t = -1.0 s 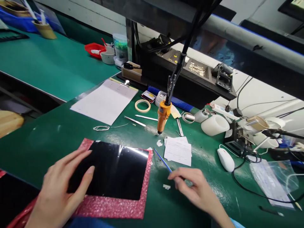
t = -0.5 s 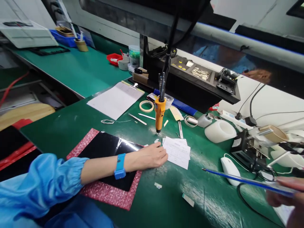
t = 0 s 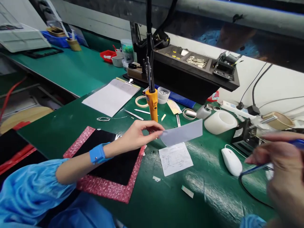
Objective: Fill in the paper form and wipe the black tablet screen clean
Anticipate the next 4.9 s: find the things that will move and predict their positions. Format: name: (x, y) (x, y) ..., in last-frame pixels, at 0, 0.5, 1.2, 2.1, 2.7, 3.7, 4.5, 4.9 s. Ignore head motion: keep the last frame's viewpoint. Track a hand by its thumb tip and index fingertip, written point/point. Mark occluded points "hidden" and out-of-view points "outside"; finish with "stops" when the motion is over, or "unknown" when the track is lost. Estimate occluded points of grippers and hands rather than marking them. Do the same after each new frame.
blue ballpoint pen: (271, 161) (203, 147) (200, 139) (188, 143) (187, 136) (184, 144) (187, 147) (189, 144)
blank white paper slip: (181, 134) (180, 158) (185, 145) (170, 150) (168, 156) (169, 156) (166, 159) (166, 159)
printed paper form: (175, 158) (175, 158) (165, 143) (165, 136) stops
left hand: (162, 132)/(164, 132) (165, 138)/(166, 136) (161, 179)/(165, 159) (162, 172)/(165, 153) (159, 162)/(162, 153) (159, 164)/(164, 152) (159, 165)/(163, 151) (160, 164)/(163, 149)
right hand: (265, 142)/(257, 133) (189, 150)/(201, 157) (191, 142)/(192, 138) (179, 142)/(180, 142) (178, 128)/(182, 134) (174, 134)/(173, 134) (170, 131)/(173, 139) (171, 130)/(175, 142)

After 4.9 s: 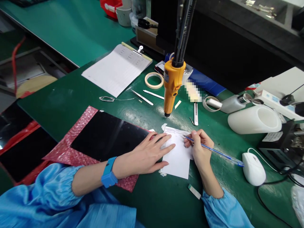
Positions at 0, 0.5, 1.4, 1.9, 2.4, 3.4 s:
blue ballpoint pen: (213, 150) (212, 150) (208, 154) (207, 155) (201, 152) (203, 152)
right hand: (191, 128)/(191, 140) (188, 129)/(190, 142) (182, 133)/(187, 144) (179, 135)/(185, 144) (180, 137)/(188, 147) (180, 135)/(188, 146)

